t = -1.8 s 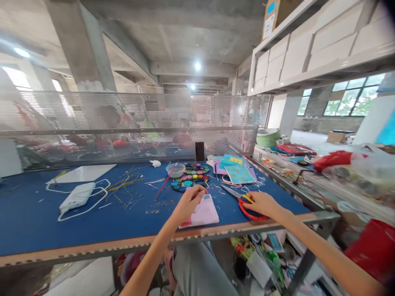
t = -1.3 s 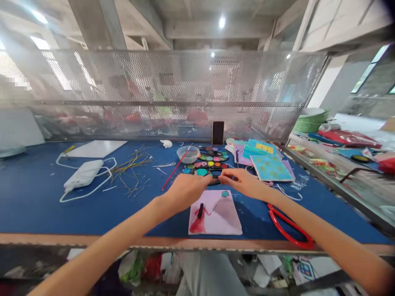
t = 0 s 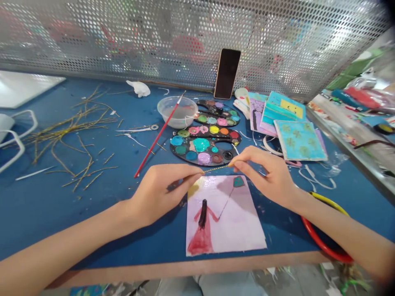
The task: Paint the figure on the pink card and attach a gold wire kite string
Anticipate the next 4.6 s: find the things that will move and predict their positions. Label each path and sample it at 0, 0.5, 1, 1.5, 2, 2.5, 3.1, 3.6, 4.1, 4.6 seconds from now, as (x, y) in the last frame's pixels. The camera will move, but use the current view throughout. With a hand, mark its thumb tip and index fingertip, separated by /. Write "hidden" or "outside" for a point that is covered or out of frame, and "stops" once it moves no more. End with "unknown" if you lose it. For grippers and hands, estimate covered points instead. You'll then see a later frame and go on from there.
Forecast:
piece of gold wire: (216, 169) (218, 167) (216, 174) (217, 171) (214, 166) (215, 168) (214, 161) (213, 157) (214, 151) (218, 152)
left hand: (198, 176)/(204, 177) (202, 174)/(203, 176) (204, 180)/(208, 182) (202, 175)/(204, 178) (190, 168)/(200, 166) (194, 175)/(201, 173) (197, 170)/(197, 165) (188, 158)/(190, 161) (191, 154)/(191, 158) (192, 157)/(189, 165)
right hand: (237, 164)/(232, 169) (236, 160)/(234, 164) (229, 173)/(227, 174) (231, 169)/(229, 170) (231, 168)/(229, 168) (230, 170)/(227, 170) (235, 161)/(233, 162) (236, 160)/(234, 161) (242, 148)/(240, 151) (244, 147)/(244, 152)

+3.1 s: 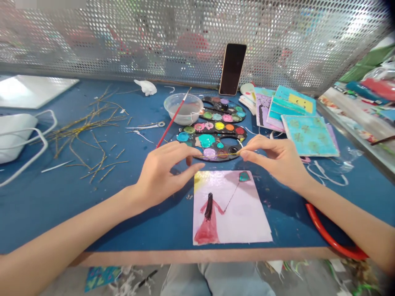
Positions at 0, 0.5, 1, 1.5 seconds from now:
piece of gold wire: (220, 155) (218, 151) (219, 144) (223, 146)
left hand: (202, 163)/(202, 158) (194, 151)/(195, 154) (197, 147)/(197, 152) (198, 150)/(195, 159)
right hand: (240, 154)/(238, 155) (241, 153)/(240, 155) (247, 141)/(245, 145) (250, 141)/(249, 146)

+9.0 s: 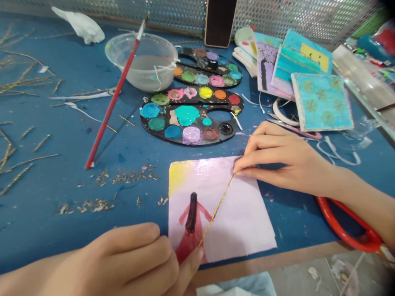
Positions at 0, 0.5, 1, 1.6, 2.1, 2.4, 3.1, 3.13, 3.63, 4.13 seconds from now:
piece of gold wire: (217, 209) (216, 206) (222, 193) (230, 198) (231, 196) (230, 197) (233, 198) (232, 198) (234, 203) hidden
right hand: (240, 174)/(234, 172) (243, 171)/(236, 170) (247, 168)/(237, 167) (247, 169)/(237, 168) (244, 168)/(234, 167) (244, 169)/(234, 168) (256, 169)/(251, 169) (258, 169)/(253, 170) (275, 189)/(261, 179) (327, 183)/(348, 190)

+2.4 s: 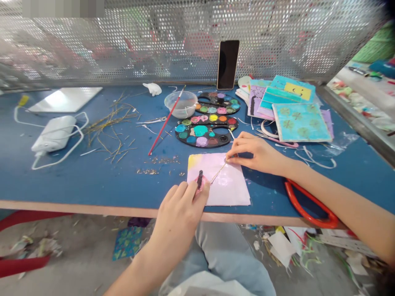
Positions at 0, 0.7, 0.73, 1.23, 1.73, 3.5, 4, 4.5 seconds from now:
scissors with red and yellow handles: (302, 197) (302, 197) (302, 197) (302, 197) (302, 197) hidden (317, 206) (314, 201)
piece of gold wire: (218, 173) (217, 170) (216, 170) (215, 170) (197, 191) (320, 178) (313, 164) hidden
left hand: (193, 200)/(207, 183) (195, 197)/(205, 183) (196, 195)/(205, 184) (201, 183)/(204, 184) (186, 204)/(189, 204) (324, 186)/(295, 185) (302, 171)/(292, 175) unknown
right hand: (229, 160)/(225, 160) (231, 157)/(231, 159) (231, 156)/(232, 159) (233, 162)/(233, 162) (283, 171)/(304, 179) unknown

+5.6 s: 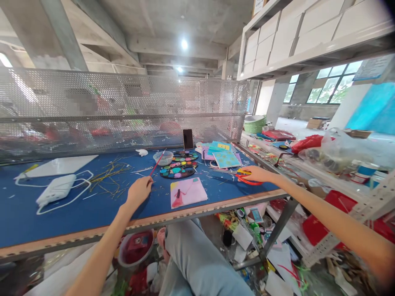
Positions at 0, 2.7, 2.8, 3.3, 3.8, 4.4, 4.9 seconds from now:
left hand: (151, 183)/(153, 184) (139, 186)/(156, 186) (142, 188)/(158, 187) (146, 189)/(160, 191) (152, 188)/(164, 192) (153, 191)/(166, 192) (153, 193)/(165, 193)
right hand: (241, 177)/(238, 174) (230, 152)/(231, 155) (230, 152)/(231, 155) (231, 152)/(232, 155) (230, 152)/(233, 155) (231, 152)/(233, 153) (232, 150)/(232, 149)

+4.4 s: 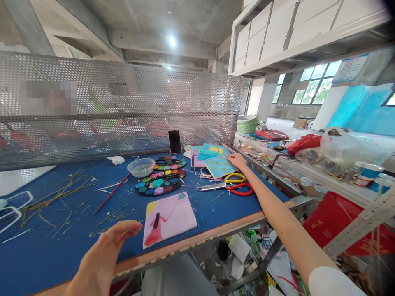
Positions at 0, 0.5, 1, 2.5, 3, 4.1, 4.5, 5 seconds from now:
left hand: (108, 232)/(134, 228) (108, 235)/(133, 228) (109, 238)/(133, 230) (221, 160)/(226, 157) stops
right hand: (226, 157)/(227, 157) (226, 155)/(227, 153) (227, 154)/(228, 153) (238, 165)/(237, 166) (241, 164)/(236, 164) (241, 168)/(236, 170) (241, 169)/(236, 170) (243, 166)/(237, 167)

